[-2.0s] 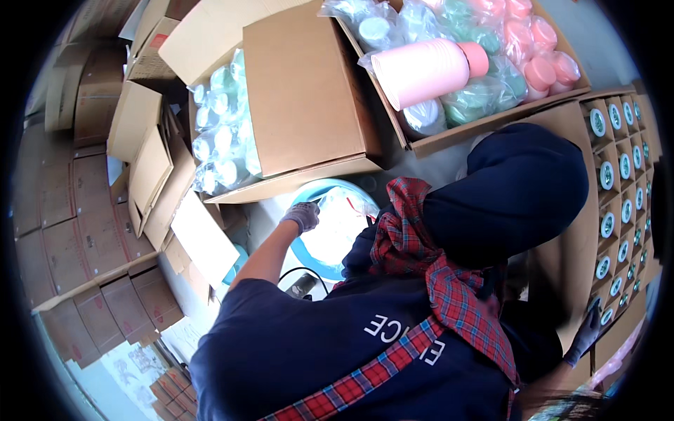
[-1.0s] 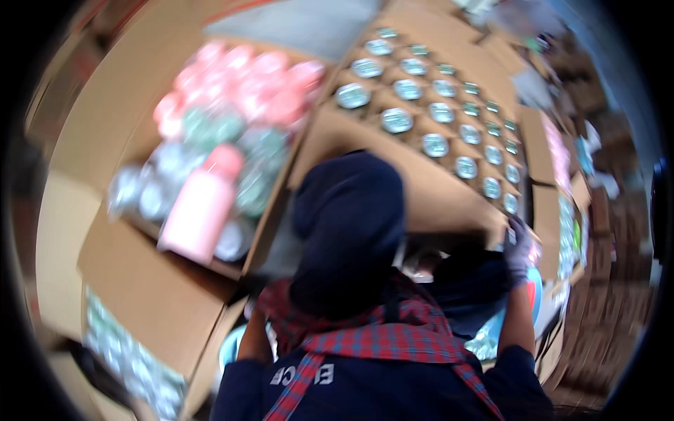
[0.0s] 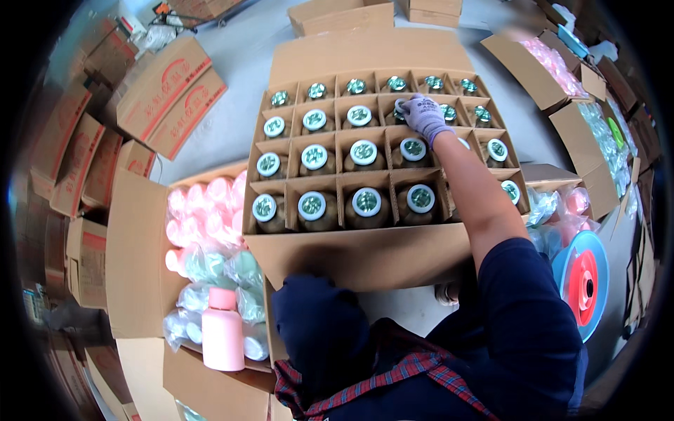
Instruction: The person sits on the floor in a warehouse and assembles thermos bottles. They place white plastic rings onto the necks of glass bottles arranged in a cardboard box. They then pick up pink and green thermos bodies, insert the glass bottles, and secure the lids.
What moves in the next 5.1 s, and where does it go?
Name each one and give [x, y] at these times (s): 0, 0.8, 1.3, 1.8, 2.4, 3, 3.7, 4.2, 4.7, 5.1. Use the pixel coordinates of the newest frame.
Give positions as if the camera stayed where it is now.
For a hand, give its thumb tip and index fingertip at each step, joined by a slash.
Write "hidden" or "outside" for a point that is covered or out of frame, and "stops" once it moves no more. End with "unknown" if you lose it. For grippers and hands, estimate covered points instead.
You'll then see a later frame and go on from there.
bunch of white plastic rings: hidden hidden hidden hidden outside [318, 383] [395, 147] [365, 131] [367, 130] [381, 136]
white plastic ring: hidden hidden hidden hidden hidden hidden [453, 102] [443, 113] stops
left hand: [294, 369]/[286, 360] outside/[311, 420] [339, 405]/[322, 403] [329, 412]/[315, 408] outside [306, 373]/[298, 334] [394, 137]/[395, 130] [360, 119]/[367, 115] [365, 116]/[367, 109] [378, 122]/[382, 113]
right hand: [404, 112]/[404, 108] [421, 98]/[414, 87] [490, 143]/[484, 132] [488, 180]/[481, 168] [498, 188]/[491, 177] [331, 390]/[293, 374] [464, 101]/[448, 107] [445, 126]/[447, 123] [438, 117]/[439, 114] [433, 117]/[432, 108]

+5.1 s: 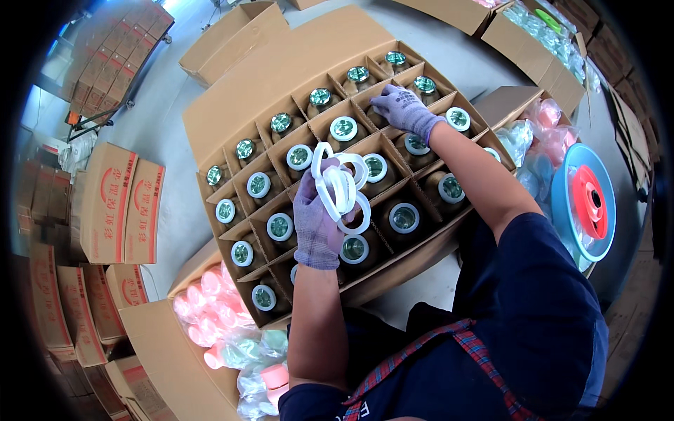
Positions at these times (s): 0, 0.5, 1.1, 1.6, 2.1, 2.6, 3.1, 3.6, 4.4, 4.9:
bunch of white plastic rings: [341, 187] [358, 197] [348, 190] [339, 183] [324, 181] [320, 187] [324, 178] [322, 175] [306, 181] [280, 196]
white plastic ring: hidden [346, 166] [423, 85] stops
white plastic ring: hidden hidden hidden hidden hidden [345, 62] [366, 73] [370, 72] [357, 75] [357, 75]
left hand: [331, 175]/[329, 159] [351, 179]/[350, 161] [344, 180]/[331, 161] [333, 176]/[325, 157] [304, 172]/[302, 159] [298, 173]/[298, 164] [311, 167]/[308, 162] [304, 167]/[305, 159] [289, 173]/[283, 167] [265, 190]/[258, 182]
right hand: [379, 113]/[373, 102] [366, 163]/[343, 153] [430, 79]/[428, 77] [387, 97]/[380, 80] [328, 158]/[318, 153] [343, 67]/[350, 68] [370, 77]/[359, 69] [367, 72]/[365, 59] [326, 98]/[326, 90] [328, 105]/[316, 93]

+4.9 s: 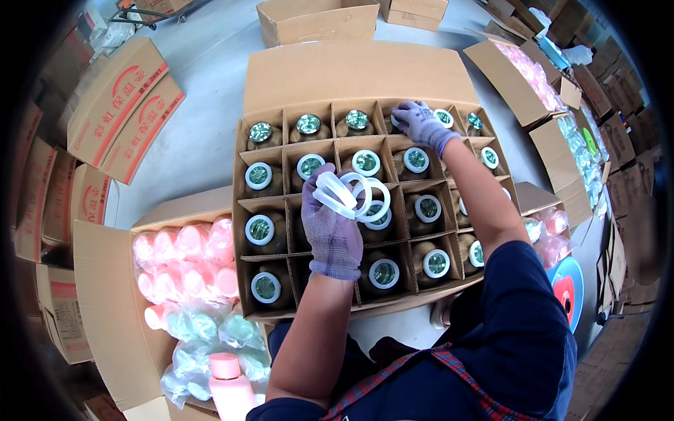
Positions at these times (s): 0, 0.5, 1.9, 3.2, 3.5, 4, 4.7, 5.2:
bunch of white plastic rings: [352, 196] [307, 192] [287, 189] [302, 187] [295, 180] [286, 183] [294, 183] [310, 176]
white plastic ring: hidden hidden [303, 182] [306, 126] stops
white plastic ring: hidden hidden hidden hidden hidden hidden [280, 159] [270, 127]
left hand: [342, 183]/[330, 169] [295, 180]/[285, 169] [275, 179]/[274, 169] [301, 175]/[299, 168] [297, 176]/[281, 153] [291, 164]/[295, 161] [294, 165]/[299, 169] [316, 169]/[315, 167]
right hand: [398, 127]/[392, 110] [403, 107]/[405, 92] [304, 173]/[302, 160] [303, 155]/[306, 161] [324, 189]/[319, 176] [314, 179]/[308, 172] [307, 144]/[304, 146] [271, 112]/[273, 110]

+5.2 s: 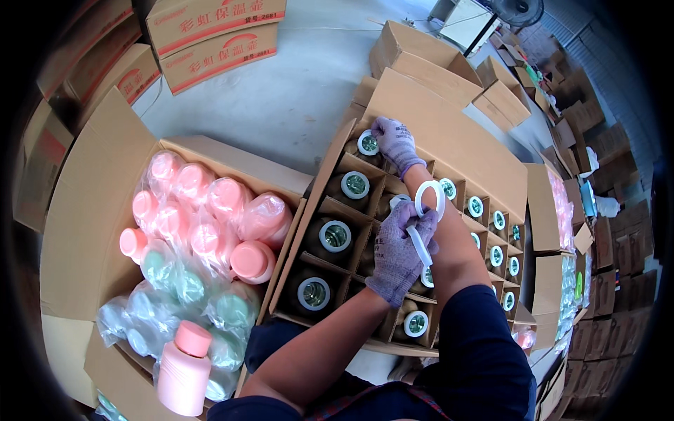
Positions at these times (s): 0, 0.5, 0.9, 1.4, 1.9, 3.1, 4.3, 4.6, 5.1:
pink thermos body: [183, 380] [183, 380] [183, 380] [183, 380] [183, 380] [183, 380] [183, 380] [180, 381] outside
pink thermos cup lid: [193, 338] [193, 338] [193, 338] [193, 338] [193, 338] [193, 338] [193, 338] [190, 346] [492, 415]
bunch of white plastic rings: [424, 219] [430, 227] [412, 232] [431, 275] [444, 297] hidden hidden hidden hidden
white plastic ring: hidden hidden [429, 209] [512, 228] [511, 227] [517, 233] stops
left hand: [435, 217]/[432, 215] [439, 223]/[437, 223] [425, 223]/[422, 218] [433, 279]/[443, 244] [443, 296]/[443, 251] outside [238, 419]/[234, 413] [161, 375]/[152, 361] outside
right hand: [376, 130]/[377, 129] [370, 138]/[372, 126] [437, 205]/[418, 201] [514, 223]/[515, 225] [508, 226]/[513, 213] [472, 326]/[470, 315] [468, 401]/[472, 393] outside/[457, 417] outside/[500, 407]

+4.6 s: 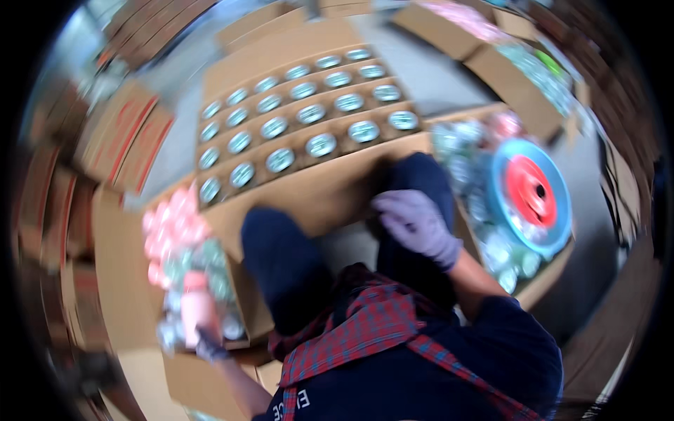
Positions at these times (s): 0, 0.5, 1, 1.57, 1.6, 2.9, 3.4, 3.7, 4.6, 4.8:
pink thermos body: [199, 316] [255, 190] [340, 251] [329, 223] [329, 223] [372, 188] [294, 207] [324, 242] [340, 253] [338, 256]
pink thermos cup lid: [195, 281] [368, 158] hidden hidden hidden [230, 149] stops
red plastic basin with tools: [530, 191] [530, 191] [530, 191] [530, 191] [530, 191] [530, 191] [530, 191] [530, 196] [411, 117] [383, 113]
thin metal blade: hidden hidden hidden hidden hidden hidden hidden hidden [442, 129] [410, 120]
left hand: [187, 320]/[185, 320] [192, 248]/[182, 230] [366, 240]/[351, 216] [194, 193]/[180, 173] [192, 194]/[182, 174] [401, 229]/[357, 171] [265, 237]/[246, 215] [308, 264]/[306, 239] [327, 274]/[309, 270] [325, 277]/[307, 275]
right hand: [396, 219]/[389, 205] [401, 200]/[387, 149] [377, 235]/[360, 204] [342, 220]/[342, 197] [341, 221]/[343, 199] [362, 180]/[356, 160] [354, 189]/[349, 180] [543, 214]/[553, 214] [456, 137]/[455, 126] [429, 121]/[430, 109]

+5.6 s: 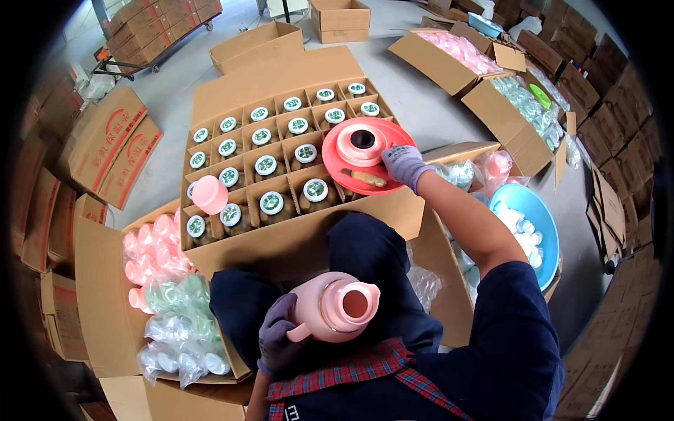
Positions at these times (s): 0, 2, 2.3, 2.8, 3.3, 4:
pink thermos body: [331, 307] [317, 308] [317, 309] [325, 316] [337, 346] [296, 372]
thin metal blade: hidden [382, 326] [382, 327] [387, 306] hidden hidden
left hand: [313, 331]/[297, 327] [318, 347]/[309, 346] [321, 349]/[310, 349] [310, 341]/[295, 339] [315, 345]/[313, 323] [312, 340]/[318, 325]
right hand: [388, 165]/[388, 163] [404, 327]/[402, 321] [414, 330]/[416, 325] [416, 309]/[415, 303] [412, 313]/[407, 308] [400, 328]/[389, 320]

